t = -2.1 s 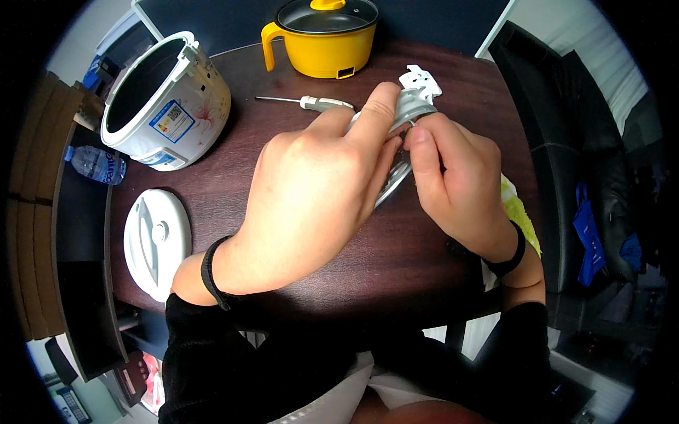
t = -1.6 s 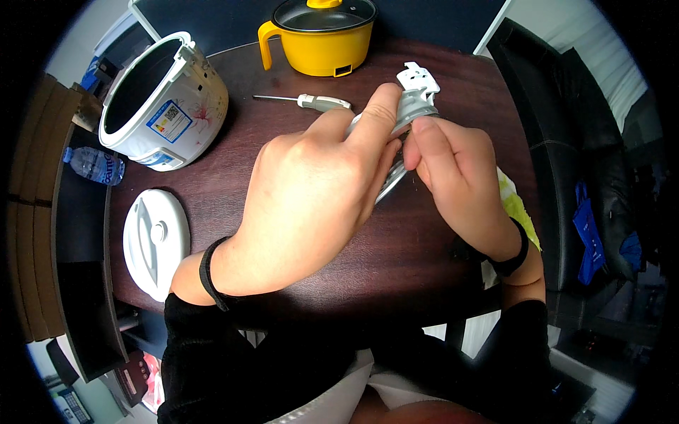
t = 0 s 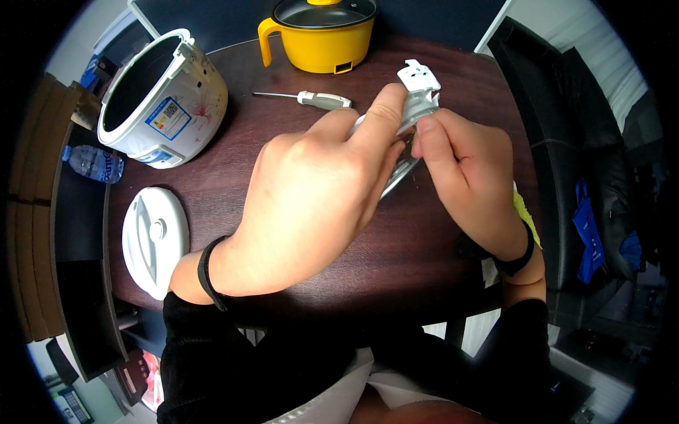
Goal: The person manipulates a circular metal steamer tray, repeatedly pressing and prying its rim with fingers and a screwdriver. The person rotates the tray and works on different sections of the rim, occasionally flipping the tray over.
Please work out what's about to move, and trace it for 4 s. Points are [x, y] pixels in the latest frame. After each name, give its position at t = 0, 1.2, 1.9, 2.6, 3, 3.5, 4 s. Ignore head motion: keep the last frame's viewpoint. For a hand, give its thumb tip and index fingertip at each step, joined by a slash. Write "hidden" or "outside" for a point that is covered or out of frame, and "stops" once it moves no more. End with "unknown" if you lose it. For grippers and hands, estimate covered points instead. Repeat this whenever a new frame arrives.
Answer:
small silver screw: [413, 123] [412, 122] [414, 125] [416, 128] [409, 119] [399, 109] [396, 114]
left hand: [378, 151]/[398, 90] [375, 146]/[391, 83] [375, 147]/[395, 85] [377, 152]/[401, 91] [375, 156]/[403, 91] [362, 128]/[378, 76] [371, 130]/[378, 80]
right hand: [411, 133]/[423, 139] [405, 133]/[421, 121] [401, 129]/[414, 133] [411, 140]/[428, 141] [414, 133]/[410, 165] [443, 96]/[444, 79] [396, 120]/[397, 86]

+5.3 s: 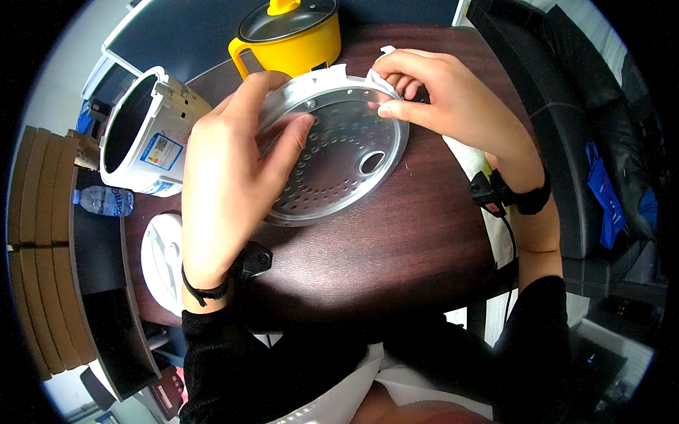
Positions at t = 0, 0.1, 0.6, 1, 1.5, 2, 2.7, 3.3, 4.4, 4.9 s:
round metal steamer tray with white rim: [324, 152] [322, 153] [317, 148] [310, 150] [307, 154] [306, 155] [321, 118] [363, 110] [365, 130] [356, 126]
small silver screw: hidden hidden hidden [420, 100] [420, 100] hidden hidden hidden [426, 56] [360, 108]
left hand: [309, 119]/[283, 86] [310, 121]/[283, 88] [302, 109]/[280, 79] [295, 104]/[273, 85] [291, 110]/[265, 94] [293, 108]/[267, 92] [290, 93]/[251, 68] [324, 116]/[293, 87] [356, 132]/[333, 100] [351, 129]/[328, 99]
right hand: [381, 111]/[371, 84] [377, 111]/[367, 81] [390, 90]/[382, 70] [411, 84]/[415, 81] [426, 102]/[426, 95] [420, 100]/[425, 98] [401, 43]/[380, 44] [443, 26]/[437, 26] [418, 55]/[428, 47] [364, 121]/[381, 106]

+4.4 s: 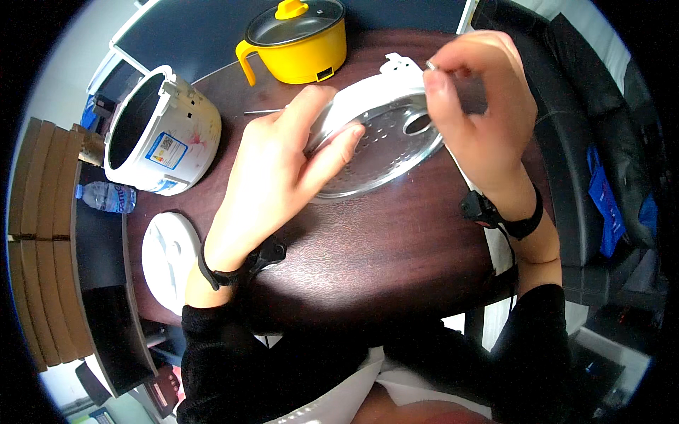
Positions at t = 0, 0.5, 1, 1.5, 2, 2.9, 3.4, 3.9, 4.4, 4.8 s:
round metal steamer tray with white rim: [369, 136] [360, 131] [359, 131] [358, 130] [355, 129] [366, 133] [370, 135] stops
small silver screw: [431, 66] [365, 114] [367, 115] [365, 114] [363, 112] [374, 125] [379, 134] [375, 126] [380, 131] [379, 132]
left hand: [360, 138]/[339, 105] [356, 134]/[334, 104] [359, 136]/[339, 102] [359, 136]/[339, 102] [357, 132]/[335, 104] [373, 142]/[352, 120] [373, 143]/[347, 128] [369, 144]/[347, 116] [369, 147]/[353, 114] unknown
right hand: [423, 64]/[433, 56] [369, 127]/[386, 113] [372, 125]/[385, 115] [374, 121]/[377, 111] [372, 117]/[375, 110] [386, 129]/[397, 130] [393, 134]/[397, 131] [385, 130]/[392, 126] stops

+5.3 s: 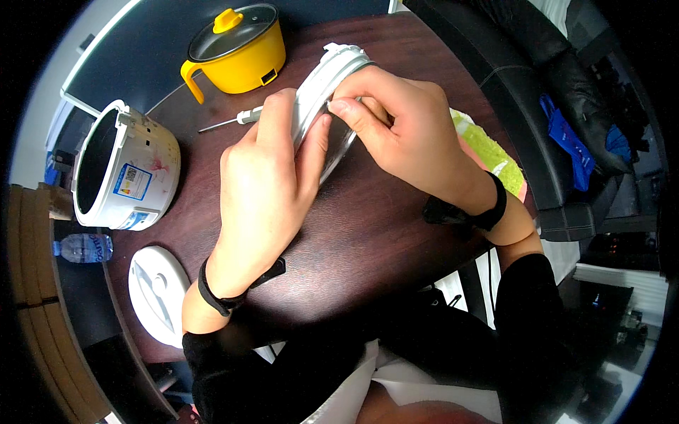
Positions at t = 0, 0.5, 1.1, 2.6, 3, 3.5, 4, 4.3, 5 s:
small silver screw: [328, 103] [327, 101] [335, 104] [337, 107] [338, 108] [336, 106] [336, 106] stops
left hand: [324, 122]/[298, 98] [320, 123]/[296, 97] [329, 126]/[303, 101] [333, 130]/[303, 114] [333, 129]/[304, 113] [330, 129]/[301, 114] [335, 131]/[306, 117] [332, 130]/[303, 116] [331, 138]/[315, 105]
right hand: [333, 104]/[337, 97] [334, 108]/[340, 95] [336, 113]/[347, 110] [339, 114]/[351, 109] [340, 118]/[357, 111] [335, 119]/[349, 109] [334, 116]/[350, 110] [336, 118]/[351, 111] [350, 112]/[349, 132]

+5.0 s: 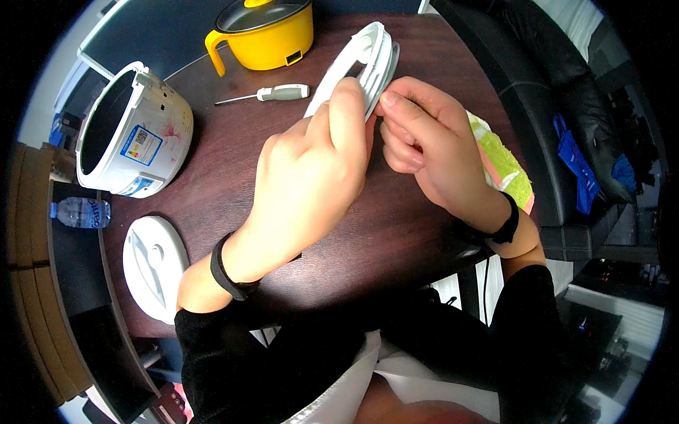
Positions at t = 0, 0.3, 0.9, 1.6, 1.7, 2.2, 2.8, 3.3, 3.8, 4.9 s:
round metal steamer tray with white rim: [351, 89] [349, 85] [348, 98] [348, 101] [349, 100] [353, 101] [353, 111] [351, 106] [348, 113] [347, 114]
left hand: [361, 121]/[351, 86] [354, 111]/[349, 80] [329, 76]/[301, 52] [321, 56]/[293, 62] [318, 61]/[287, 67] [328, 72]/[291, 82] [342, 81]/[320, 68] [327, 76]/[306, 67] [331, 84]/[309, 73] [351, 95]/[325, 83]
right hand: [386, 98]/[382, 117] [395, 91]/[382, 112] [400, 47]/[398, 34] [389, 55]/[399, 54] [387, 57]/[400, 53] [375, 73]/[400, 58] [360, 93]/[392, 66] [377, 68]/[385, 50] [373, 77]/[380, 54] [368, 23]/[361, 26]

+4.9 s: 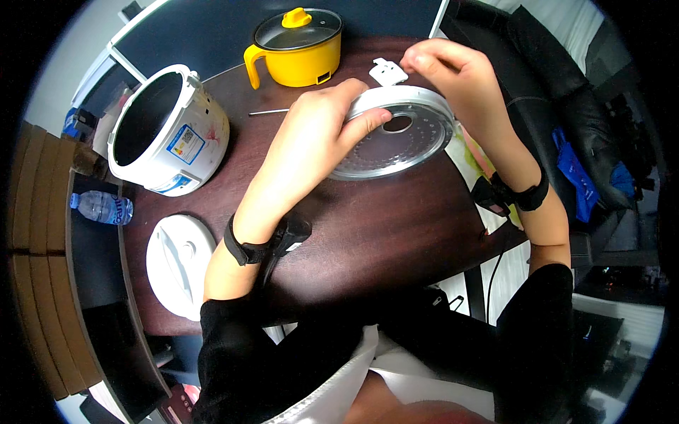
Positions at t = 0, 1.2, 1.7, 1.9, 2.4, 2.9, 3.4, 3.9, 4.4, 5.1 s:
round metal steamer tray with white rim: [384, 134] [365, 120] [325, 136] [321, 159] [329, 194] [329, 195] [329, 195] [329, 194] [337, 181] [370, 157]
small silver screw: hidden hidden hidden hidden hidden [401, 112] [407, 117] [374, 123] [315, 138] hidden
left hand: [391, 119]/[369, 107] [345, 96]/[330, 87] [280, 121]/[275, 122] [267, 147]/[269, 145] [279, 168]/[288, 174] [282, 170]/[291, 176] [283, 170]/[292, 178] [283, 170]/[291, 176] [319, 152]/[311, 149] [383, 135]/[362, 121]
right hand: [405, 62]/[397, 63] [457, 72]/[459, 103] [365, 96]/[360, 100] [349, 112]/[345, 116] [390, 118]/[391, 114] [405, 117]/[407, 114] [408, 118]/[409, 117] [384, 122]/[388, 122] [318, 141]/[321, 135] [374, 123]/[377, 116]

